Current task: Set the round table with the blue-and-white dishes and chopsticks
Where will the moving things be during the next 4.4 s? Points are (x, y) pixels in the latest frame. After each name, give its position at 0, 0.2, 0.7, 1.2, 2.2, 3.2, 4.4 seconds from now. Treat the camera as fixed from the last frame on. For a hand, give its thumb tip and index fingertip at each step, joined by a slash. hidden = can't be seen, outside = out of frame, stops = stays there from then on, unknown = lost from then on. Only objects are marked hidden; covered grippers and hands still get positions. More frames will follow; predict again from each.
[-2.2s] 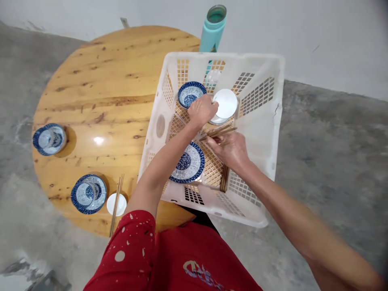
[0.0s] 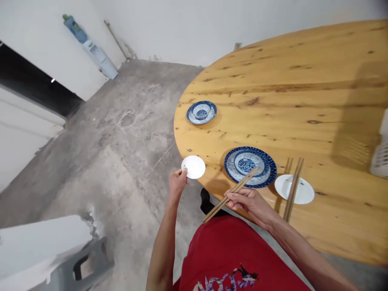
small white saucer: (193, 167) (197, 150) (212, 133) stops
pair of wooden chopsticks: (232, 195) (217, 176) (218, 158) (204, 137) (209, 130) (208, 132) (209, 134)
left hand: (185, 170)/(185, 181) (190, 152)/(190, 163) (205, 133)/(202, 139) (205, 130)/(199, 136) (199, 133)/(196, 137) (200, 136)/(197, 139) (178, 124)/(179, 128)
right hand: (226, 194)/(225, 197) (211, 174)/(212, 180) (210, 152)/(212, 160) (199, 129)/(200, 138) (205, 131)/(204, 130) (209, 133)/(210, 132) (201, 151)/(203, 156)

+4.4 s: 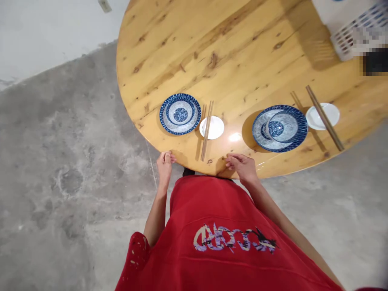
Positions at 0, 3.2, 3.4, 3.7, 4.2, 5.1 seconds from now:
left hand: (169, 152)/(173, 154) (206, 146)/(202, 145) unknown
right hand: (226, 156)/(228, 156) (218, 143)/(220, 148) (219, 144)/(221, 148) (225, 151)/(225, 154) (230, 164)/(228, 170) outside/(374, 203)

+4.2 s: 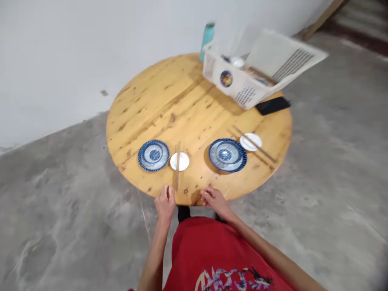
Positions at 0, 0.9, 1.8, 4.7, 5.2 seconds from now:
blue-and-white patterned plate: hidden (263, 78) (263, 78) (347, 84) (359, 139)
left hand: (170, 188)/(173, 191) (347, 199)/(343, 202) (342, 106)/(342, 111) outside/(337, 84) outside/(353, 153)
right hand: (201, 191)/(203, 198) (336, 202)/(328, 208) (360, 101)/(344, 114) (344, 74)/(338, 80) (371, 125)/(347, 128)

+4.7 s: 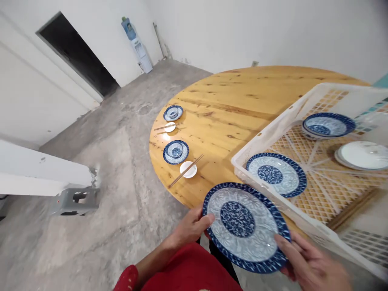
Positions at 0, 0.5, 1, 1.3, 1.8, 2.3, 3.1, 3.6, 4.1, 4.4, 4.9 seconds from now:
blue-and-white patterned plate: (241, 222) (178, 213) (126, 183) (128, 163) (126, 140) (136, 116) (158, 97) (178, 87) (197, 82) (203, 83) (207, 87)
left hand: (221, 214)/(226, 198) (156, 204)/(167, 203) (112, 182)/(120, 185) (115, 161)/(122, 164) unknown
right hand: (271, 237)/(276, 247) (187, 222)/(196, 225) (126, 182)/(133, 188) (130, 160)/(134, 165) (131, 137)/(134, 139) (138, 117)/(139, 120) (158, 98)/(158, 101) (175, 90)/(173, 92) (189, 86)/(188, 86) (195, 88)/(194, 86) (198, 90)/(198, 87)

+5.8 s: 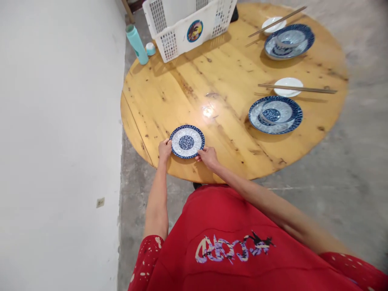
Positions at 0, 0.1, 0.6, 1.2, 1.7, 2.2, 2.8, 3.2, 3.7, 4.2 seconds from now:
right hand: (199, 153)/(197, 153) (199, 153)/(198, 153) (197, 151)/(197, 154) (200, 152)/(198, 154) (198, 150)/(197, 153) (198, 149)/(196, 151) (196, 148)/(196, 151) (195, 149)/(195, 152) (196, 149)/(195, 154) (218, 170)/(219, 174)

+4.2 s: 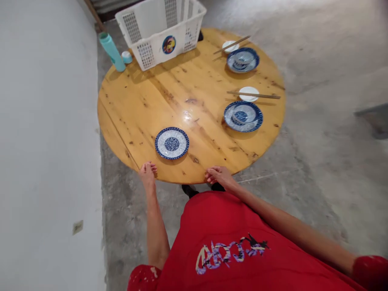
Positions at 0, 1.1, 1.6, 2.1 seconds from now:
left hand: (149, 163)/(152, 163) (346, 165)/(343, 172) outside/(384, 105) (385, 52)/(378, 60)
right hand: (206, 170)/(207, 174) (373, 162)/(347, 163) outside/(373, 110) unknown

